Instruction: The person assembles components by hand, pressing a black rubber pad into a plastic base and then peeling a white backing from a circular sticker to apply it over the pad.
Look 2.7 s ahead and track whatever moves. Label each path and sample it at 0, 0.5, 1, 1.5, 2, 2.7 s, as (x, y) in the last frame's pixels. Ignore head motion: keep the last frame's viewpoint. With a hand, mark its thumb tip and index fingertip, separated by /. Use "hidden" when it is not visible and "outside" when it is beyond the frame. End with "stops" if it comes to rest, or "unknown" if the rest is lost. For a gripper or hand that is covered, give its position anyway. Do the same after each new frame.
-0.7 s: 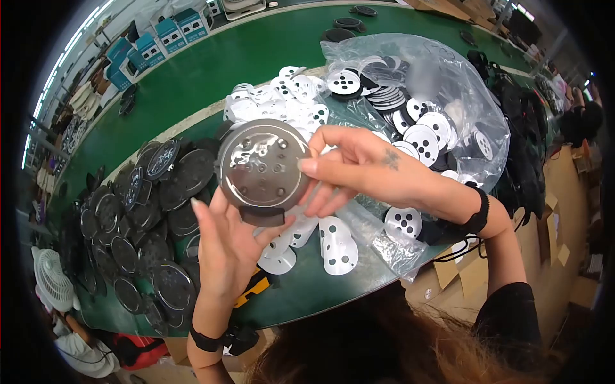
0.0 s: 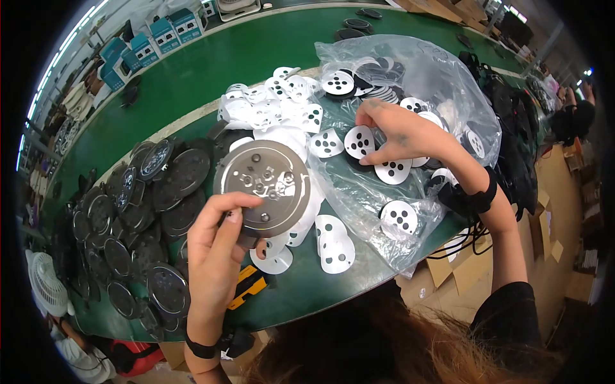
round translucent gray plastic base: (263, 188) (262, 189) (245, 175) (244, 174) (248, 173) (173, 160)
round black pad with five holes: (359, 143) (263, 202) (248, 191) (249, 190) (255, 189) (200, 165)
white circular backing paper with holes: (359, 142) (263, 202) (249, 191) (250, 190) (255, 189) (273, 146)
left hand: (236, 211)/(253, 197) (258, 233)/(265, 220) (254, 227)/(256, 219) (258, 222)/(253, 223) (267, 220)/(258, 221) (184, 207)/(196, 206)
right hand: (369, 162)/(367, 125) (293, 241)/(251, 182) (283, 228)/(265, 213) (284, 227)/(265, 214) (297, 219)/(277, 210) (306, 135)/(303, 120)

